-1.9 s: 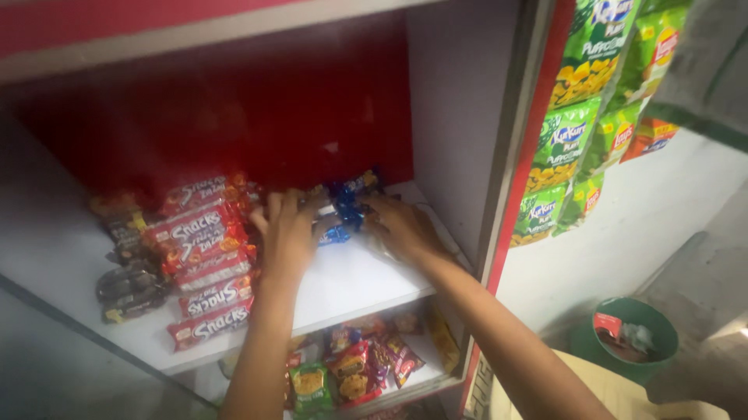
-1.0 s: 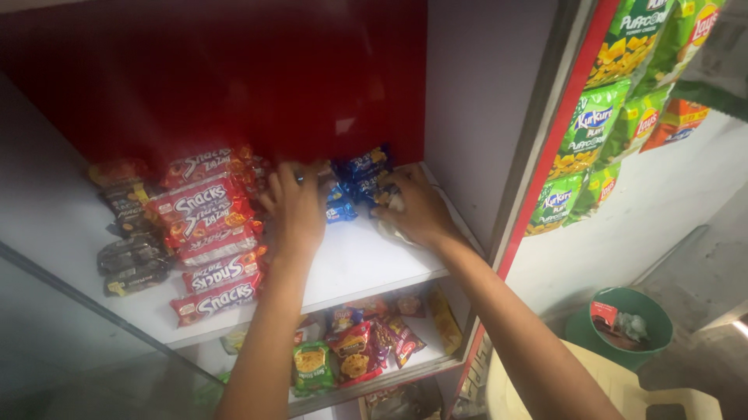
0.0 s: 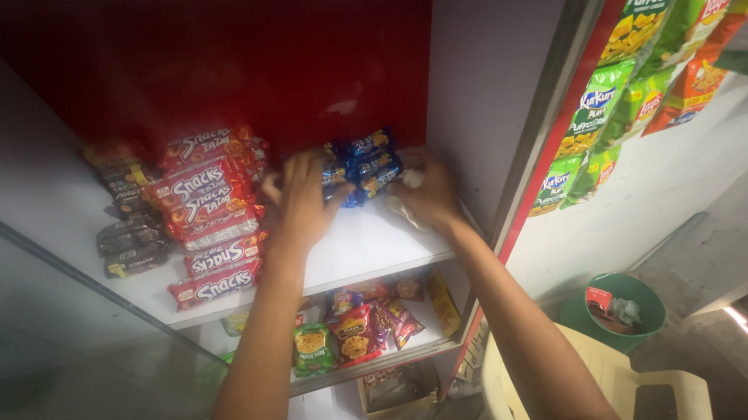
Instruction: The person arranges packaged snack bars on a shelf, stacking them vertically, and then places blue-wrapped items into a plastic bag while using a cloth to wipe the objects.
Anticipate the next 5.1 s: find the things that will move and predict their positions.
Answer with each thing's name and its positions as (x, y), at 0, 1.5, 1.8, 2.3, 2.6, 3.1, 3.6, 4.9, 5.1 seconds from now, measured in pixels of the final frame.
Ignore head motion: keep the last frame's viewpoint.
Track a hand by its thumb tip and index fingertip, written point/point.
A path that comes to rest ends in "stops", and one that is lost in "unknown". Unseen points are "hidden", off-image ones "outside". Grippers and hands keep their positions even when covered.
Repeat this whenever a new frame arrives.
off-white cloth: (406, 198) (410, 191) (414, 192) (412, 193) (410, 180) (313, 250) (312, 238) (310, 219) (313, 215)
red Snacks biscuit pack: (215, 286) (215, 286) (215, 286) (215, 286) (215, 286) (241, 254) (254, 238) (242, 207) (243, 206)
bunch of blue biscuit packs: (356, 170) (351, 170) (356, 169) (353, 171) (350, 164) (346, 158) stops
left hand: (352, 184)/(326, 155) (372, 187)/(355, 163) (370, 195)/(351, 169) (368, 206)/(353, 176) (364, 182)/(356, 161) (289, 270)/(261, 191) (286, 261)/(272, 205) (266, 218)/(243, 180) (269, 217)/(249, 182)
right hand: (390, 188)/(401, 155) (388, 190)/(398, 161) (399, 179)/(405, 163) (396, 184)/(407, 164) (397, 162)/(403, 151) (286, 267)/(269, 226) (291, 240)/(275, 214) (283, 209)/(297, 175) (286, 202)/(300, 172)

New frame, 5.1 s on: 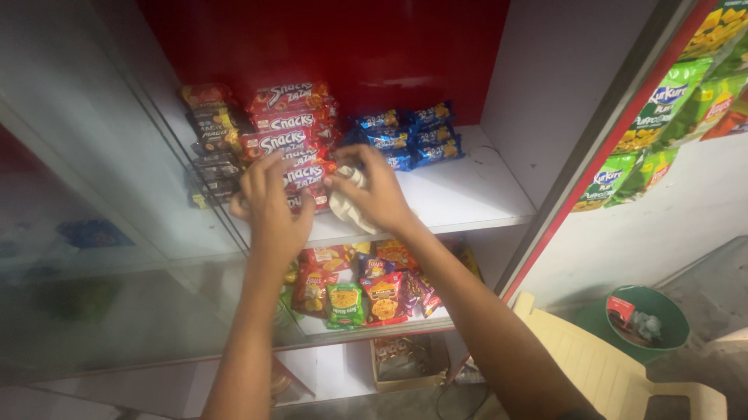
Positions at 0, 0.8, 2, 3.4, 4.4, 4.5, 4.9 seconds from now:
off-white cloth: (349, 197) (387, 187) (409, 188) outside outside outside hidden
red Snacks biscuit pack: (300, 176) (238, 188) stops
left hand: (308, 196)/(293, 162) (351, 189)/(348, 166) (347, 140)/(347, 117) unknown
right hand: (327, 183)/(340, 156) (384, 158)/(385, 157) (402, 147)/(409, 147) unknown

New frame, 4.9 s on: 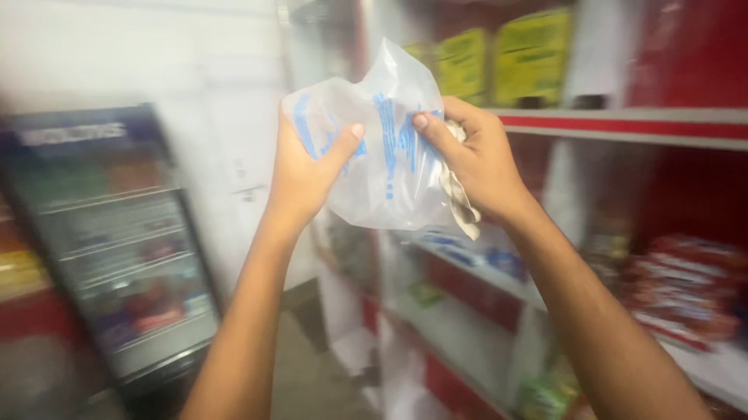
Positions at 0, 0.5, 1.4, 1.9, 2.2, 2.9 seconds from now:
off-white cloth: (458, 187) (195, 210) outside outside hidden hidden
clear plastic bag with blue print: (372, 146) (77, 188) outside hidden hidden hidden
left hand: (356, 131)/(328, 95) (8, 196)/outside unknown
right hand: (419, 124)/(408, 122) (135, 152)/(144, 168) outside unknown

